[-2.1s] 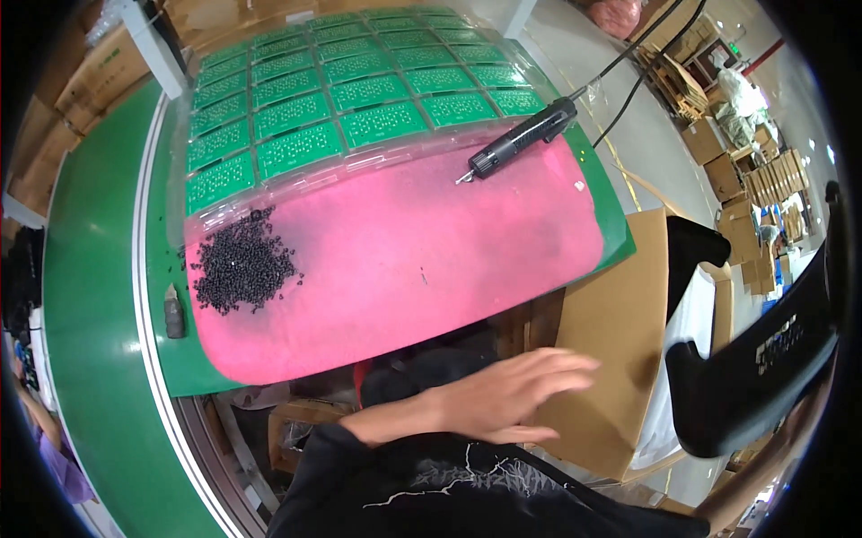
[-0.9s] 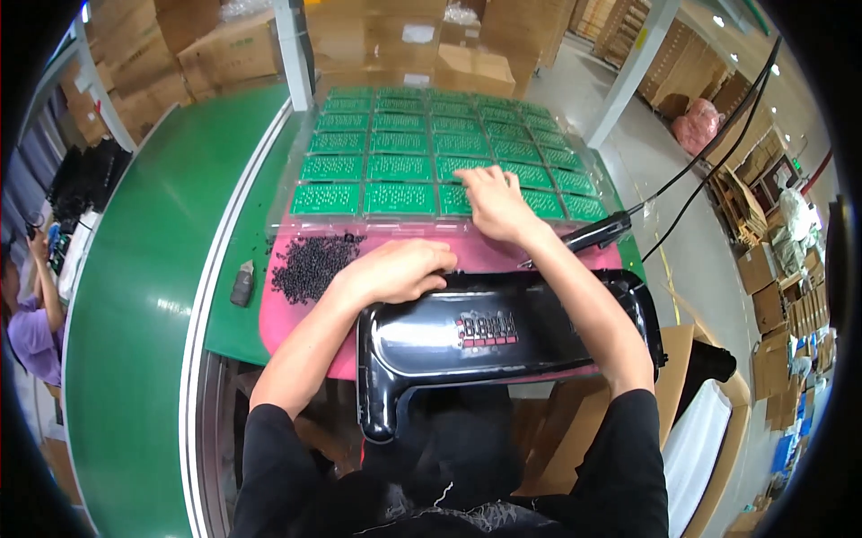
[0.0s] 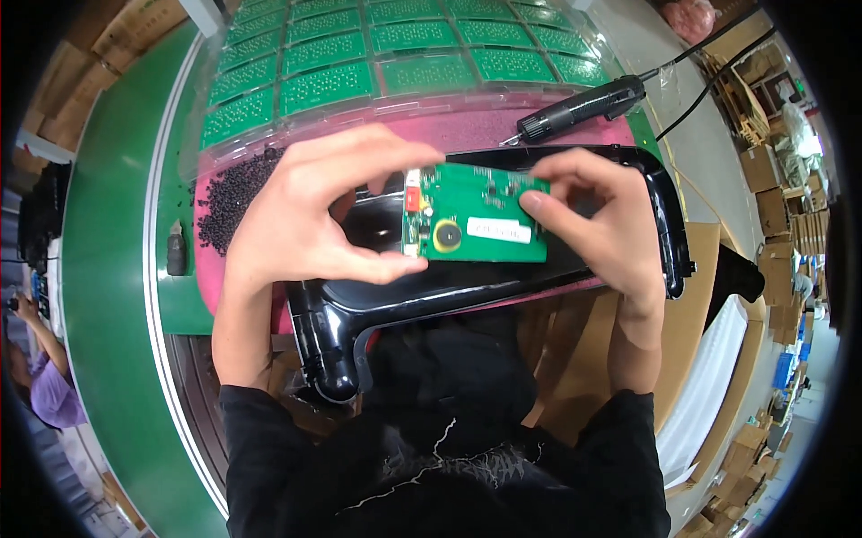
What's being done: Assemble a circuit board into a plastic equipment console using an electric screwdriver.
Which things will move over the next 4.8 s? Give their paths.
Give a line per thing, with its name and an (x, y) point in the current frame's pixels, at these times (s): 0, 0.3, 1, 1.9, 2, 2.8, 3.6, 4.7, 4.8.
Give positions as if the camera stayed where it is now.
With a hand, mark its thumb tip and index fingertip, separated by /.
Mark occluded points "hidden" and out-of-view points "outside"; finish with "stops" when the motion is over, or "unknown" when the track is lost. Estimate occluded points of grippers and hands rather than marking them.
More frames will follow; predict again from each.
green circuit board: (475, 214) (463, 278) (458, 227) (454, 232) stops
black electric screwdriver: (582, 109) (582, 109) (582, 109) (582, 109) (582, 109) (593, 96) (584, 226) (608, 213) (606, 211)
left hand: (410, 257)/(434, 156) (394, 308)/(423, 232) (400, 276)/(402, 209) (312, 185)/(300, 155) (291, 195)/(285, 168) (362, 156)/(366, 136) (423, 219)/(429, 193) (438, 218)/(441, 201) (435, 209)/(440, 189)
right hand: (533, 201)/(535, 179) (533, 304)/(524, 234) (513, 252)/(507, 193) (607, 151)/(619, 100) (634, 113)/(646, 79) (679, 63)/(619, 28) (791, 317)/(738, 139) (785, 294)/(742, 143) (776, 294)/(728, 135)

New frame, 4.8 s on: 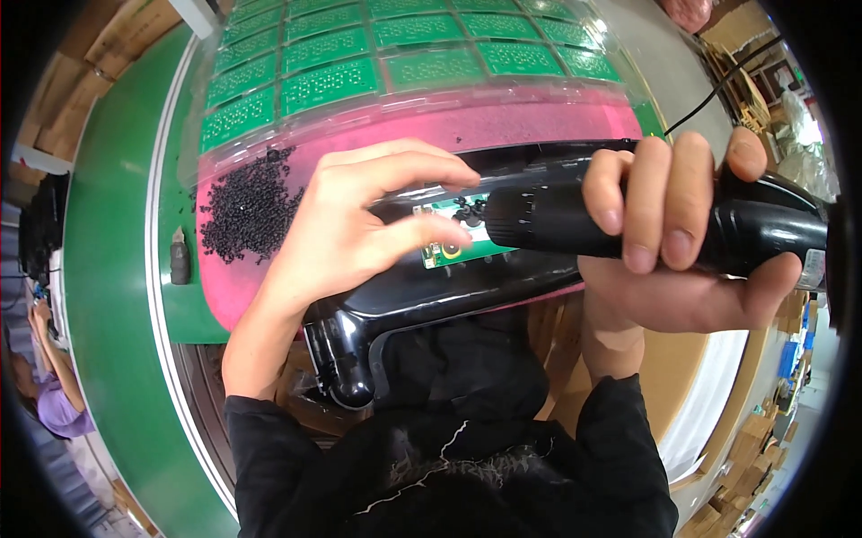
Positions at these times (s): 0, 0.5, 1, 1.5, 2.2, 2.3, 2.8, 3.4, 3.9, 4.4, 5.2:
black electric screwdriver: (653, 226) (632, 218) (642, 171) (627, 128) (578, 236) (583, 232) (523, 163) (503, 112) (563, 214) (602, 252) (653, 247)
small bunch of black screws: (470, 211) (468, 217) (507, 198) (490, 215) (472, 234) (483, 231) (410, 219) (443, 215) (464, 212) (465, 221) hidden
left hand: (455, 209)/(460, 188) (449, 219)/(454, 199) (441, 244)/(439, 234) (431, 249)/(428, 239) (449, 236)/(454, 216) (451, 233)/(455, 215) (416, 180)/(402, 173) (405, 176)/(392, 168) (443, 226)/(437, 206) (452, 236)/(446, 217) (449, 222)/(452, 210)
right hand: (793, 301)/(759, 149) (778, 304)/(740, 156) (680, 163)/(615, 117) (616, 114)/(570, 98) (773, 328)/(727, 194) (772, 329)/(733, 197) (660, 150)/(535, 99) (471, 147)/(429, 117) (782, 257)/(691, 137) (798, 322)/(740, 187) (768, 321)/(707, 195)

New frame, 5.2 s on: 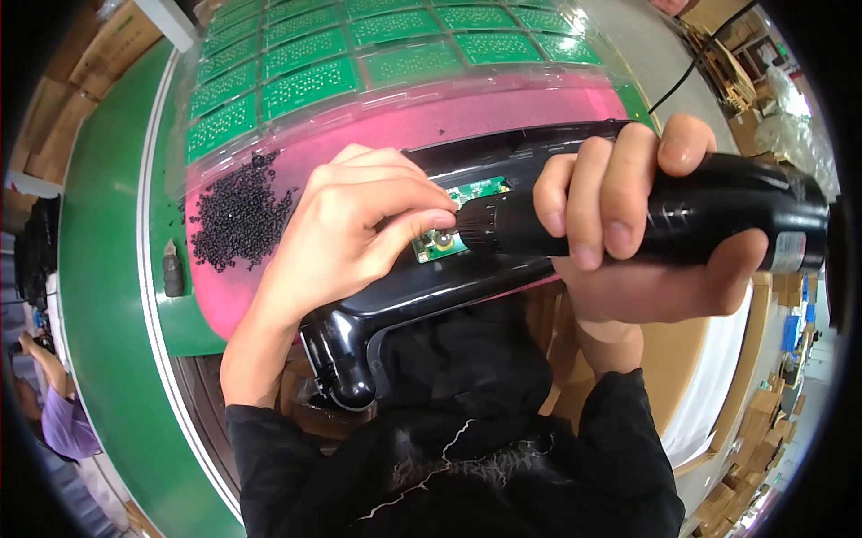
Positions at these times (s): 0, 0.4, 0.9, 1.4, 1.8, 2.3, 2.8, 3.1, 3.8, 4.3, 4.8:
black electric screwdriver: (640, 215) (647, 184) (625, 176) (642, 205) (656, 194) (661, 188) (644, 197) (609, 201) (539, 170) (521, 66) (498, 82)
left hand: (435, 214)/(437, 201) (426, 194)/(423, 189) (443, 205)/(433, 195) (453, 215)/(451, 205) (456, 220)/(461, 205) (465, 229)/(464, 212) (448, 215)/(450, 203) (439, 212)/(443, 198) (425, 166)/(430, 158) (405, 138)/(408, 116) (405, 147)/(411, 140)
right hand: (768, 284)/(691, 158) (688, 185)/(617, 135) (671, 167)/(607, 129) (710, 238)/(641, 147) (773, 254)/(741, 173) (774, 243)/(747, 165) (781, 267)/(724, 155) (749, 242)/(647, 150) (517, 227)/(450, 155) (552, 62)/(535, 56) (332, 362)/(245, 298)

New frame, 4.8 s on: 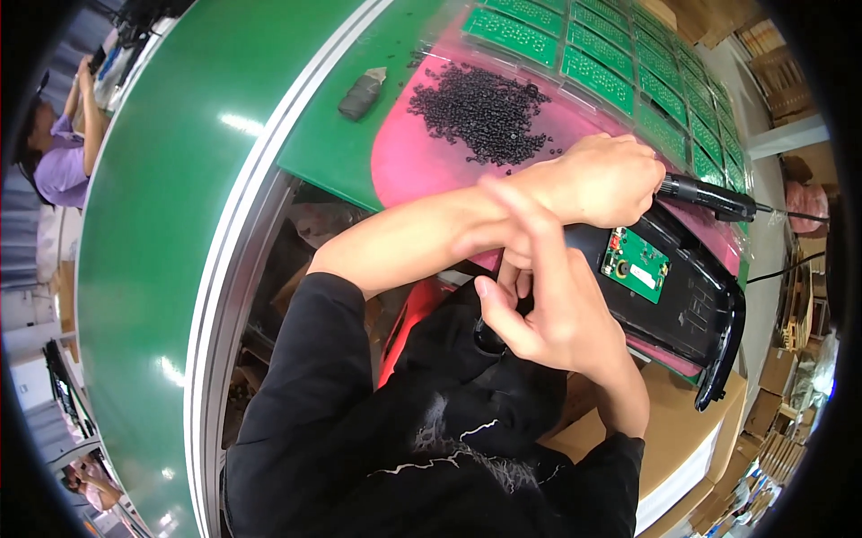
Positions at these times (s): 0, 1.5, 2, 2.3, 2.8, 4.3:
black plastic console shell: (633, 269) (624, 285) (213, 56) (122, 203) hidden (151, 283)
green circuit board: (636, 264) (610, 269) (185, 100) (136, 215) hidden (170, 307)
left hand: (640, 188)/(638, 185) (442, 323)/(484, 306) (166, 284)/(190, 211) (146, 234)/(161, 185) (424, 101)/(441, 108) (592, 206)/(603, 185)
right hand: (500, 293)/(509, 184) (646, 466)/(679, 459) (692, 530)/(721, 519) (702, 523)/(705, 526) (702, 450)/(721, 444) (652, 374)/(655, 366)

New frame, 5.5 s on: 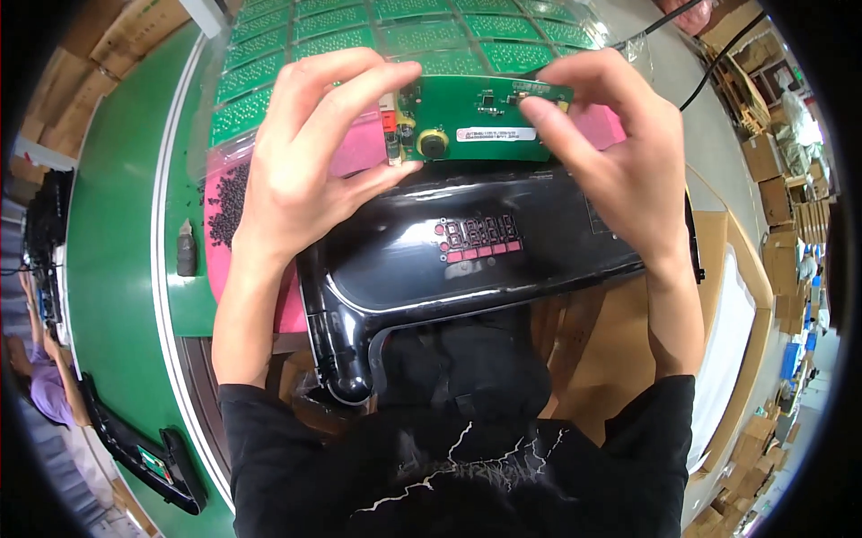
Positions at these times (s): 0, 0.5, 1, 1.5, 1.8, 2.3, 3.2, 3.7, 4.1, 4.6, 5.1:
black electric screwdriver: (522, 93) (522, 93) (522, 93) (522, 93) (522, 93) (512, 61) (659, 213) (672, 281) (655, 287) (654, 192) (634, 151)
green circuit board: (477, 120) (492, 259) (474, 238) (473, 235) (475, 235) stops
left hand: (393, 155)/(412, 70) (427, 280)/(445, 208) (428, 274)/(418, 210) (428, 281)/(425, 205) (424, 283)/(421, 203) (447, 270)/(430, 196) (470, 299)/(464, 282) (463, 263)/(455, 243) (467, 263)/(459, 243) (449, 228)/(449, 218) (444, 250)/(440, 237)
right hand: (554, 111)/(550, 73) (550, 308)/(566, 223) (531, 257)/(532, 199) (530, 256)/(529, 197) (533, 255)/(534, 179) (544, 14)/(546, 14) (799, 251)/(733, 178) (777, 398)/(783, 277) (757, 405)/(766, 280) (714, 208)/(635, 139) (630, 149)/(581, 128)

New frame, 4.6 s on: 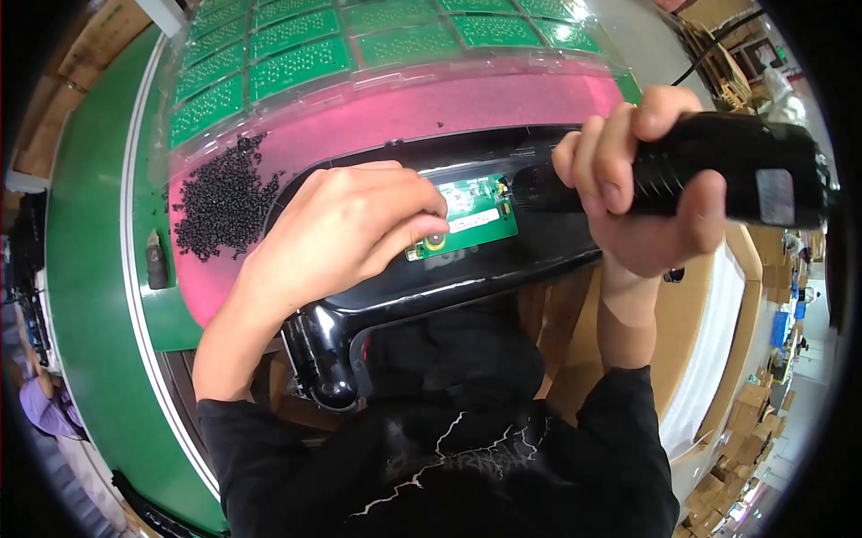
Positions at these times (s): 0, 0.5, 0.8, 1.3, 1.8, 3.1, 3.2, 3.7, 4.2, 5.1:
black electric screwdriver: (667, 172) (644, 127) (632, 110) (610, 92) (633, 242) (563, 132) (559, 122) (531, 73) (614, 236) (564, 187)
left hand: (430, 216)/(429, 205) (426, 239)/(421, 226) (424, 234)/(417, 223) (429, 229)/(422, 223) (444, 231)/(444, 215) (374, 288)/(386, 275) (374, 289)/(388, 277) (372, 234)/(383, 224) (422, 215)/(421, 211) (418, 179)/(385, 190)
right hand: (734, 193)/(643, 112) (639, 124)/(579, 99) (611, 111)/(548, 81) (611, 82)/(536, 76) (800, 347)/(746, 200) (582, 151)/(487, 103) (550, 150)/(473, 105) (421, 126)/(401, 90) (780, 341)/(708, 182) (508, 312)/(453, 184)

